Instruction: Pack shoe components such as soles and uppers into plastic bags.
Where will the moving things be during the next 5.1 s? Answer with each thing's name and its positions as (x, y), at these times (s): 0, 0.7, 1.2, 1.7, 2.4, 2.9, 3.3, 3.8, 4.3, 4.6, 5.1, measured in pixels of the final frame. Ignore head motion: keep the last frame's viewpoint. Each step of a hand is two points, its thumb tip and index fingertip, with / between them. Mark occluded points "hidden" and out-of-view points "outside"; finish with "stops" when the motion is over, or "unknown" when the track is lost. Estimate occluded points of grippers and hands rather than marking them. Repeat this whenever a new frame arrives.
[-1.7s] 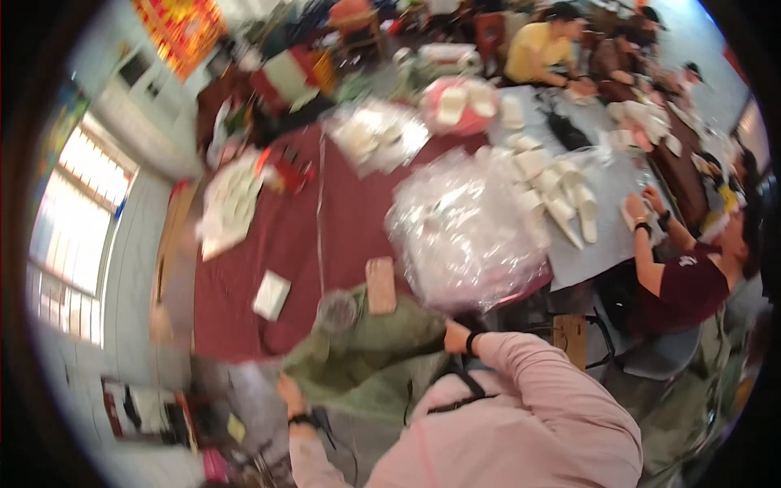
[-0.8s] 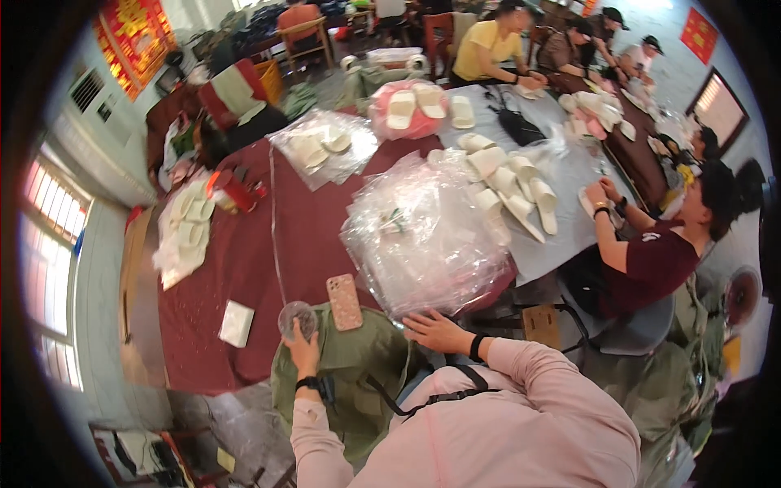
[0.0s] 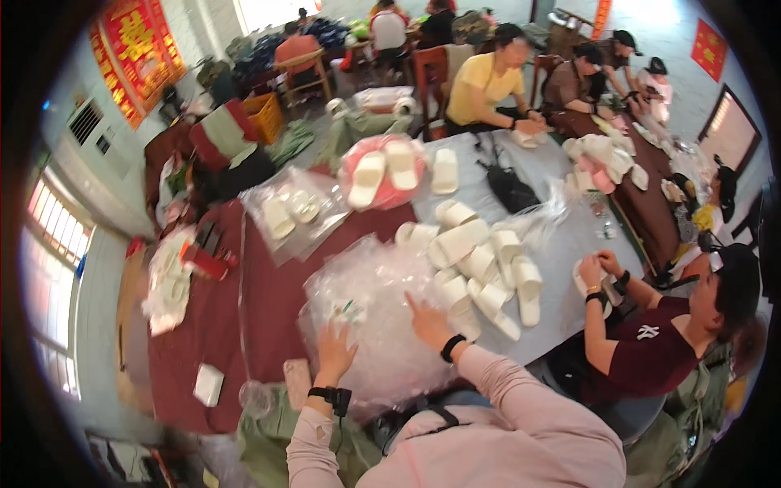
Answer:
small white and green label pack: (349, 311) (351, 318) (349, 317) (368, 320) (356, 292) (337, 290) stops
left hand: (355, 345)/(345, 323) (352, 328)/(337, 307) (355, 333)/(341, 323) (366, 336)/(359, 313) (361, 306)/(350, 287) (387, 348)/(385, 329) (397, 372)/(391, 347) (400, 369)/(393, 345) (394, 370)/(391, 345) stops
right hand: (418, 319)/(408, 295) (424, 298)/(423, 277) (404, 316)/(393, 294) (382, 327)/(384, 308) (404, 335)/(398, 309) (438, 333)/(437, 311) (461, 306)/(468, 295) (477, 299)/(492, 294) (500, 293)/(515, 287) (492, 297)/(504, 283) (491, 297)/(492, 295)

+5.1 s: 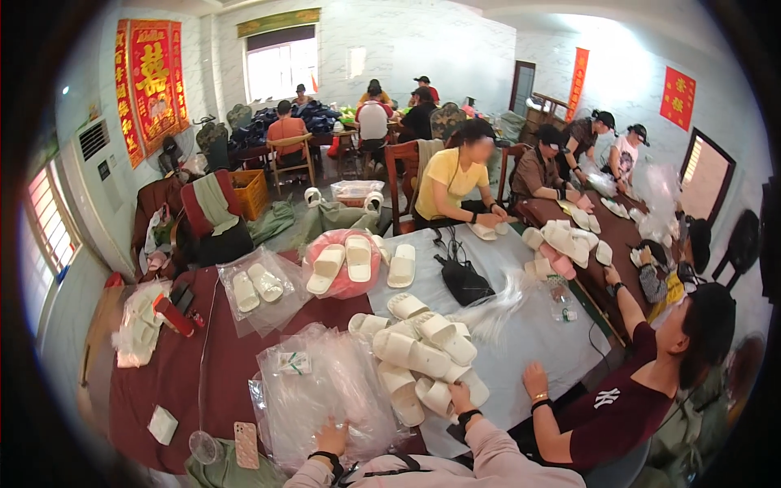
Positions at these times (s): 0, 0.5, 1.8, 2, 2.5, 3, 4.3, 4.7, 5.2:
small white and green label pack: (293, 362) (293, 362) (293, 362) (293, 362) (293, 362) (293, 362) (298, 364) (261, 359) (231, 388)
pair of cream slippers: (453, 393) (448, 400) (460, 416) (461, 421) (427, 419) (379, 432) (456, 409) stops
left hand: (344, 438)/(347, 422) (344, 436)/(346, 422) (337, 464)/(336, 455) (341, 467)/(343, 453) (341, 469)/(347, 450) (343, 465)/(349, 451) (301, 373)/(296, 352) (267, 374)/(254, 365) (301, 390)/(297, 370)
right hand: (448, 384)/(451, 381) (444, 396)/(447, 395) (453, 417)/(453, 413) (463, 425)/(461, 419) (436, 415)/(428, 411) (365, 435)/(365, 425) (369, 430)/(357, 415) (366, 429)/(355, 414) (356, 428)/(349, 407)

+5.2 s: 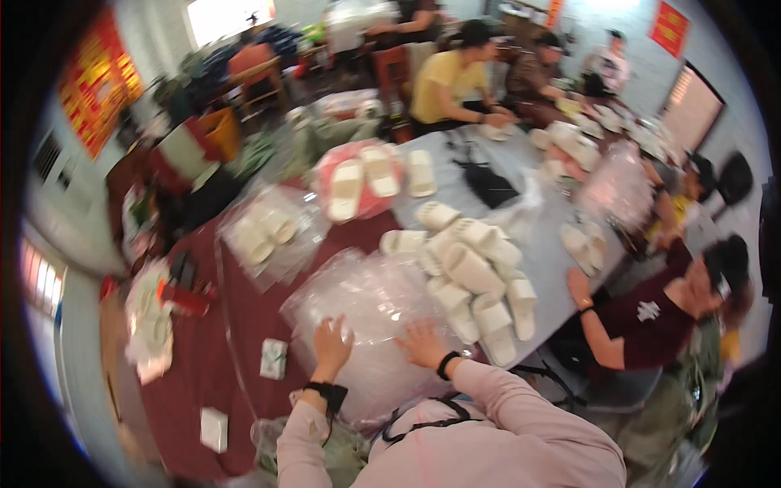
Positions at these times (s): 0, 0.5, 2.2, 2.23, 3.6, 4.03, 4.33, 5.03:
bundle of clear plastic bags: (616, 187) (616, 187) (482, 251) (477, 251) (501, 320) (404, 326) (393, 336) (373, 331)
left hand: (348, 335)/(338, 313) (390, 348)/(379, 314) unknown
right hand: (411, 358)/(399, 337) (498, 299)/(504, 284) (505, 293)/(517, 298) (504, 292)/(516, 296) (575, 268)/(571, 244) (385, 287)/(373, 280) (368, 310)/(346, 283) (410, 333)/(394, 331)

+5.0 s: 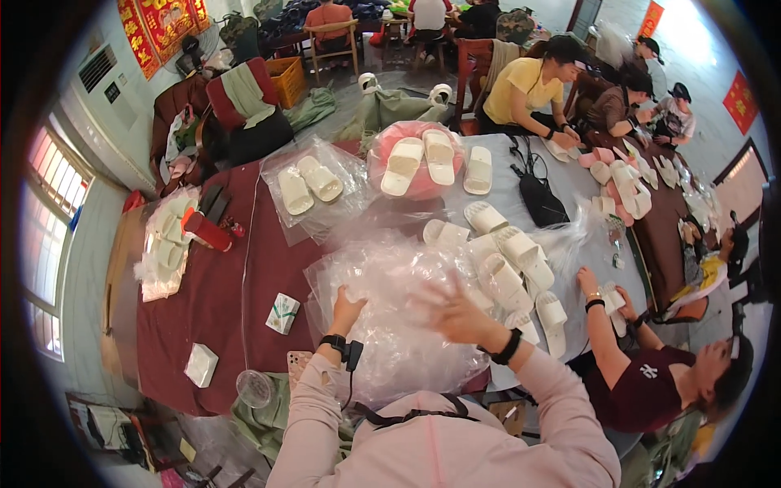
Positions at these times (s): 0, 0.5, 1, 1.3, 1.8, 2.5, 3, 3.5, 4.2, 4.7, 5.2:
small white and green label pack: (283, 314) (283, 314) (283, 314) (283, 314) (283, 314) (283, 314) (283, 314) (283, 314) (284, 299) (358, 281) (358, 289)
bundle of clear plastic bags: (397, 311) (394, 315) (404, 313) (403, 301) (403, 301) (391, 310) (379, 312) (392, 307) stops
left hand: (366, 301)/(346, 286) (360, 296)/(342, 282) (364, 283)/(349, 270) (348, 266)/(359, 269) (380, 314)/(376, 281) (368, 301)/(354, 270) (353, 314)/(336, 288) (361, 315)/(346, 286) (292, 311)/(274, 286) (362, 296)/(358, 270) (389, 360)/(383, 330)
right hand: (433, 324)/(418, 318) (445, 345)/(441, 347) (424, 349)/(420, 345) (388, 337)/(390, 304) (386, 341)/(381, 308) (430, 292)/(455, 272) (418, 285)/(433, 273) (381, 340)/(359, 336) (395, 337)/(370, 301) (395, 316)/(385, 284) (391, 337)/(385, 311)

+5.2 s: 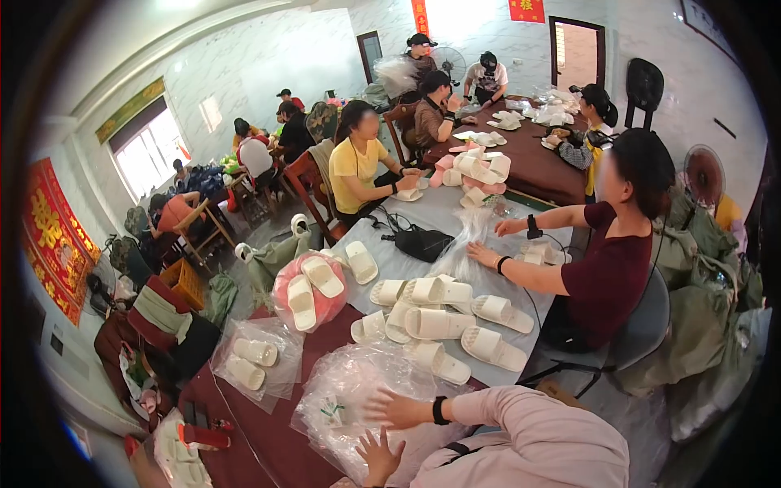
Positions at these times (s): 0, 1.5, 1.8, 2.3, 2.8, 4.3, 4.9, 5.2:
pair of cream slippers: (498, 332) (498, 332) (491, 335) (491, 330) (493, 340) (475, 389) (460, 403) (458, 406)
left hand: (405, 445)/(382, 428) (410, 448)/(394, 429) (414, 454)/(394, 434) (414, 454)/(392, 437) (419, 454)/(398, 437) (405, 447)/(402, 438) (390, 417)/(388, 420) (386, 415)/(388, 416)
right hand: (388, 428)/(365, 414) (482, 362)/(483, 353) (481, 340)/(492, 334) (480, 333)/(497, 319) (480, 339)/(481, 335) (484, 376)/(479, 376) (455, 395)/(456, 394) (448, 404)/(451, 399)

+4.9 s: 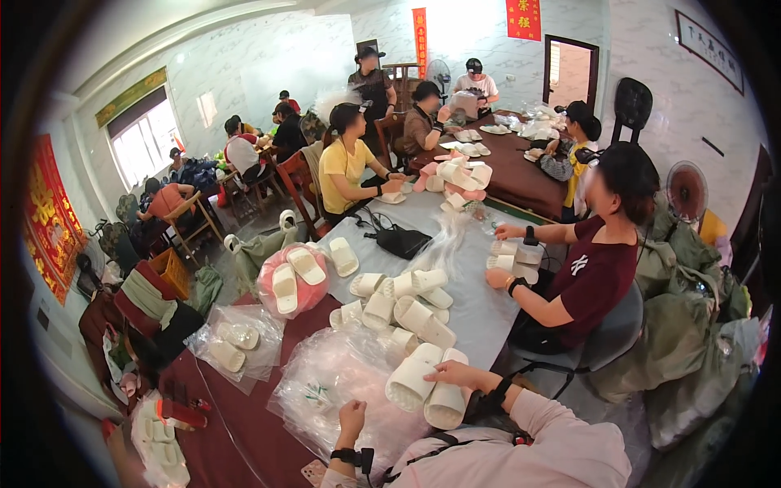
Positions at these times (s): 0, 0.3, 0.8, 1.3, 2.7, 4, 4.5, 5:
pair of cream slippers: (431, 386) (429, 388) (428, 393) (425, 390) (412, 398) (402, 405) (392, 398) (386, 398)
left hand: (365, 403)/(363, 406) (361, 400)/(363, 403) (377, 416)/(370, 400) (366, 399)/(358, 387) (369, 406)/(361, 393) (366, 400)/(355, 386) (378, 410)/(371, 397) (343, 407)/(321, 391)
right hand: (426, 378)/(428, 380) (420, 387)/(424, 384) (414, 396)/(419, 392) (406, 390)/(417, 388) (388, 396)/(390, 396) (383, 390)/(385, 405) (362, 391)/(356, 402) (372, 401)/(366, 405)

